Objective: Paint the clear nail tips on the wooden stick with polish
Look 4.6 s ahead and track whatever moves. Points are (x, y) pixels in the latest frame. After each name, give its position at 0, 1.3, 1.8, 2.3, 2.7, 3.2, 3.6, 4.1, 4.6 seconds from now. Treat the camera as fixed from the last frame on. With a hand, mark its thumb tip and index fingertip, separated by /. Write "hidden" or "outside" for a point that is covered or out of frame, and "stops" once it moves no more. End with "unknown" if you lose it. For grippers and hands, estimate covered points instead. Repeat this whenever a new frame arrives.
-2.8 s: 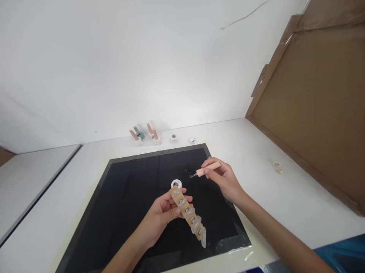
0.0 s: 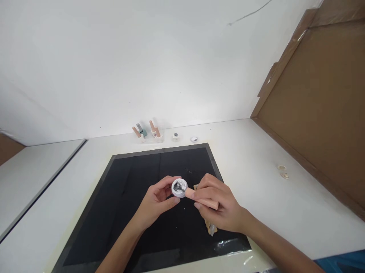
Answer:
peach-handled polish brush: (200, 198) (192, 187) (192, 188) (193, 189) (194, 189) (195, 189) (202, 183) (206, 184) (212, 176)
left hand: (180, 197)/(182, 180) (175, 191)/(173, 183) (173, 190)/(173, 183) (173, 191)/(176, 183) (173, 191)/(178, 182) (172, 191)/(180, 181) (174, 189)/(176, 177) (177, 190)/(178, 180) (170, 193)/(171, 180)
right hand: (197, 201)/(188, 200) (191, 192)/(184, 188) (191, 193)/(183, 190) (192, 193)/(186, 192) (193, 193)/(188, 193) (195, 192)/(192, 193) (203, 181)/(198, 181) (207, 180)/(200, 182) (212, 168)/(208, 176)

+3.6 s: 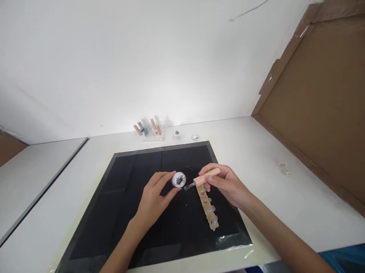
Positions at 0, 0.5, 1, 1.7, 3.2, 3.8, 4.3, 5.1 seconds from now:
wooden stick with clear nail tips: (206, 205) (206, 205) (206, 205) (206, 205) (190, 188) (193, 195) (191, 193) (191, 192)
peach-handled polish brush: (205, 178) (208, 179) (214, 171) (205, 166) (219, 153) (218, 158) (215, 183) (218, 179)
left hand: (176, 185)/(178, 174) (179, 187)/(180, 177) (172, 189)/(173, 177) (196, 202)/(192, 189) (182, 172)/(189, 167) (186, 190)/(189, 181) (192, 197)/(189, 188) (192, 197)/(189, 189)
right hand: (206, 177)/(200, 177) (210, 175)/(202, 178) (214, 164)/(210, 172) (205, 157)/(203, 167) (223, 146)/(218, 151) (217, 159)/(212, 155) (208, 183)/(213, 191) (209, 178)/(216, 188)

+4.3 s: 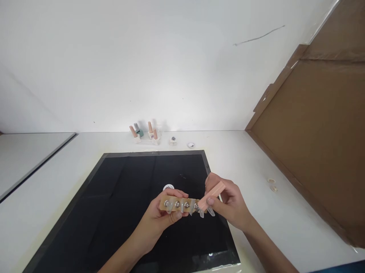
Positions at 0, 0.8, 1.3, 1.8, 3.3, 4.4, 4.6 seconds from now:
wooden stick with clear nail tips: (185, 206) (185, 205) (183, 206) (183, 208) (184, 214) stops
peach-handled polish brush: (210, 196) (213, 193) (212, 187) (210, 187) (210, 194) (214, 197) (218, 194)
left hand: (184, 210)/(183, 199) (185, 210)/(182, 200) (185, 213)/(183, 201) (185, 215)/(184, 204) (181, 200)/(186, 197) stops
right hand: (203, 197)/(208, 205) (205, 191)/(211, 202) (204, 186)/(208, 198) (203, 185)/(207, 198) (206, 198)/(202, 194) (210, 202)/(207, 205) (212, 199)/(210, 199)

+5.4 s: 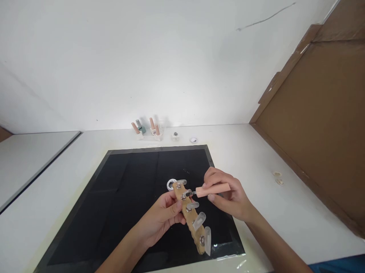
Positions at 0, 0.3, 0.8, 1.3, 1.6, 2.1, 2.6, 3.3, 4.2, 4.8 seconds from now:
peach-handled polish brush: (211, 190) (210, 187) (209, 186) (208, 185) (208, 186) (206, 189) (206, 190) (204, 185) (206, 185) (208, 183)
right hand: (207, 195)/(204, 191) (206, 191)/(203, 188) (205, 190)/(202, 188) (206, 188)/(201, 187) (205, 189)/(201, 190) (201, 193)/(200, 194) (201, 194)/(200, 196) (200, 188)/(198, 188) (204, 188)/(202, 188) (205, 186)/(202, 187)

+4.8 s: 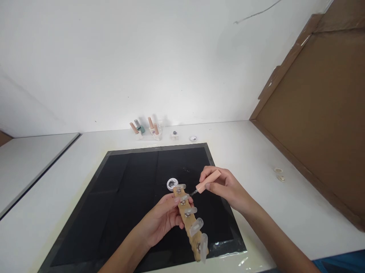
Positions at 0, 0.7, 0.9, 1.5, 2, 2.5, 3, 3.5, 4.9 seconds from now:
wooden stick with clear nail tips: (189, 219) (202, 216) (215, 225) (216, 216) (216, 221) stops
peach-handled polish brush: (207, 182) (212, 166) (218, 160) (220, 161) (216, 163) (210, 168) (196, 192) (193, 196) (206, 177)
left hand: (183, 196)/(192, 201) (188, 193)/(197, 194) (208, 198)/(209, 205) (209, 193)/(206, 183) (173, 197)/(170, 184) (173, 187)/(174, 178) (169, 190)/(166, 186) (170, 195)/(167, 190) (176, 194)/(175, 182)
right hand: (204, 184)/(201, 186) (210, 165)/(207, 171) (214, 159)/(212, 164) (217, 159)/(214, 165) (212, 163)/(210, 167) (206, 168)/(204, 173) (194, 195)/(186, 193) (190, 199)/(182, 195) (203, 177)/(199, 178)

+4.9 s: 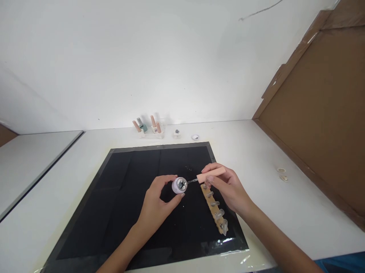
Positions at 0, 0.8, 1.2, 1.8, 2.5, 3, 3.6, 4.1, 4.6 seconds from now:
peach-handled polish brush: (209, 175) (200, 192) (196, 198) (197, 196) (218, 172) (234, 191) (234, 195) (233, 204) (233, 206)
left hand: (179, 192)/(178, 180) (180, 194)/(169, 192) (179, 192)/(170, 197) (178, 191)/(171, 197) (181, 194)/(181, 182) (172, 195)/(175, 182) (169, 194)/(170, 182) (194, 222)/(203, 221) (203, 224)/(221, 213)
right hand: (207, 175)/(203, 176) (200, 195)/(189, 196) (196, 196)/(187, 201) (197, 196)/(185, 197) (217, 172)/(212, 172) (228, 184)/(231, 199) (230, 189)/(231, 203) (228, 198)/(229, 214) (228, 200)/(231, 215)

